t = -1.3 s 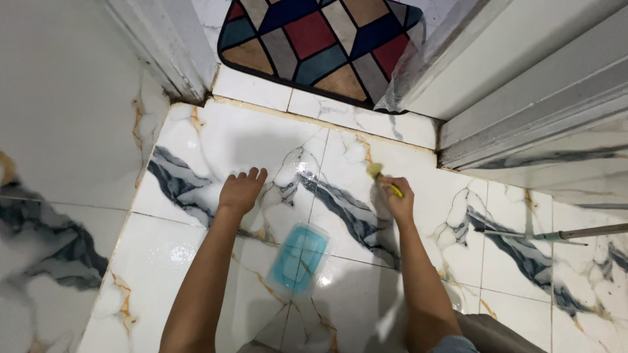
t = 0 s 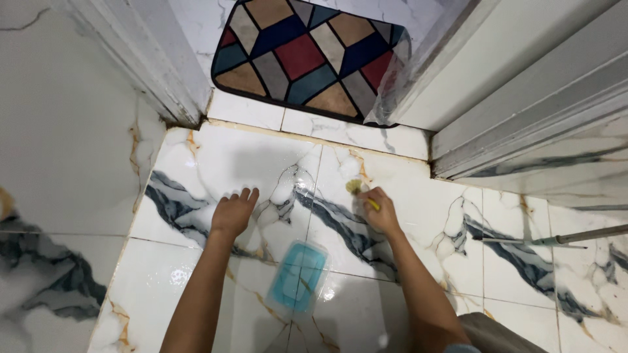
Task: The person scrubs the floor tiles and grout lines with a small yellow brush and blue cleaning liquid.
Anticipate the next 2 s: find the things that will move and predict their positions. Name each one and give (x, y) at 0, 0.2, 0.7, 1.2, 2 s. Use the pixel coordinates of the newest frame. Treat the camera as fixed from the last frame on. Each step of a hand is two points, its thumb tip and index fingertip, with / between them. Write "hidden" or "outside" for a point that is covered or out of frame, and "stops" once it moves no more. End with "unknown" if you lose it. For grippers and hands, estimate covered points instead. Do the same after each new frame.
small yellow scrub brush: (361, 194) (387, 171) (361, 174) (387, 185) (390, 204)
right hand: (369, 205)/(363, 199) (388, 175)/(385, 171) (371, 178)/(366, 174) (385, 194)/(385, 190) (392, 215)/(388, 209)

